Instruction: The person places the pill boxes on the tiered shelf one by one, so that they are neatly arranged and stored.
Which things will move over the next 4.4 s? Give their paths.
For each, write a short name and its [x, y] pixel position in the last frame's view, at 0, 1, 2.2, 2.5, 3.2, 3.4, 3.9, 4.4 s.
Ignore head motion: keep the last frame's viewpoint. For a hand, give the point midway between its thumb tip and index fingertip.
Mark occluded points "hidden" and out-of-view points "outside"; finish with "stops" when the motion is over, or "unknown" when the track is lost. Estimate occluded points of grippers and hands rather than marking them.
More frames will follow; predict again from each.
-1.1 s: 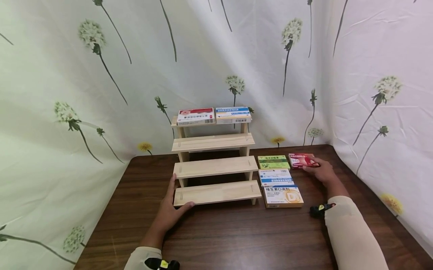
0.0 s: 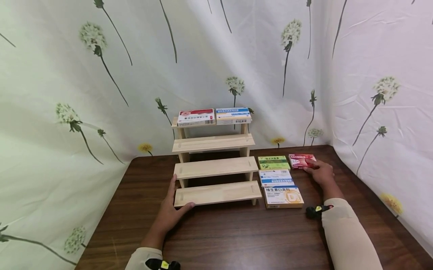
red pill box: [303, 161] [305, 157] [304, 146] [301, 141] [293, 137] [290, 137] [278, 136] [261, 137]
right hand: [299, 163] [300, 158] [300, 147] [297, 142] [289, 139] [285, 138] [273, 138] [256, 139]

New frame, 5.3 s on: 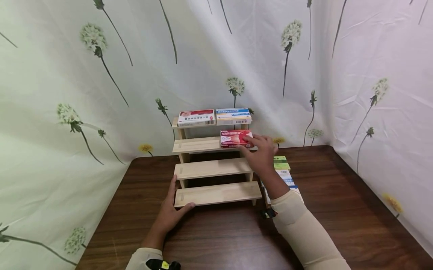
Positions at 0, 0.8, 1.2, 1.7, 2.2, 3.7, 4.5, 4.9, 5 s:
red pill box: [236, 139] [213, 141] [204, 142] [195, 143] stops
right hand: [231, 141] [207, 142] [199, 142] [191, 144] [188, 145] [205, 147] [223, 153] [237, 154] [240, 155]

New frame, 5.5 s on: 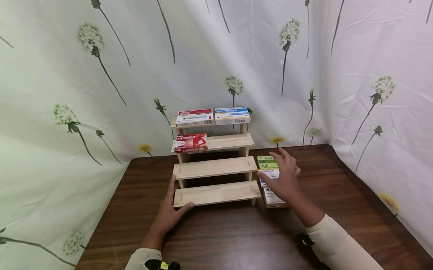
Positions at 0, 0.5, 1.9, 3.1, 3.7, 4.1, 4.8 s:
right hand: [255, 162] [268, 172] [278, 193] [280, 197] stops

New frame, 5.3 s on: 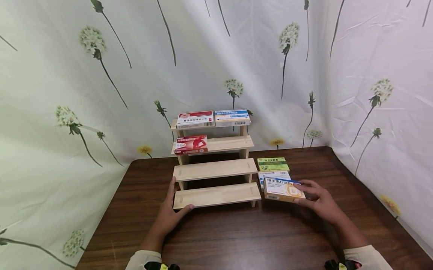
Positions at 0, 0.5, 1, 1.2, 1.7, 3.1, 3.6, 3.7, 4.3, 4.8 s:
white and orange vitamin D box: [284, 190] [287, 183] [287, 181] [287, 177] [289, 167] [269, 143] [255, 140] [252, 139] [240, 140] [234, 138]
right hand: [284, 191] [288, 185] [289, 184] [289, 181] [290, 171] [271, 145] [256, 140] [253, 140] [241, 140] [236, 139]

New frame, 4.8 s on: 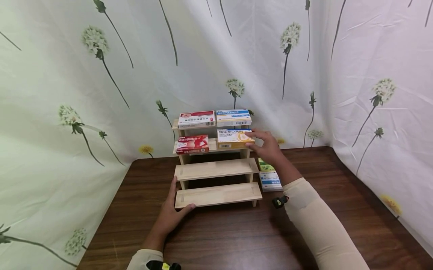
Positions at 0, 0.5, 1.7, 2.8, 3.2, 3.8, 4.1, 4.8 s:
right hand: [237, 139] [236, 139] [235, 139] [256, 141] [265, 144] [272, 151] [274, 157] [276, 169]

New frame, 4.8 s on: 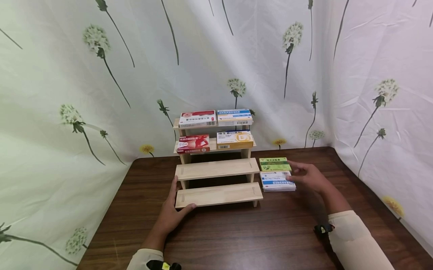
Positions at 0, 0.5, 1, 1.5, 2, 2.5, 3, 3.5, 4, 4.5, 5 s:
right hand: [277, 169] [277, 177] [277, 180] [276, 182] [275, 183] [276, 183] [276, 183] [278, 182] [279, 181] [281, 180] [284, 176]

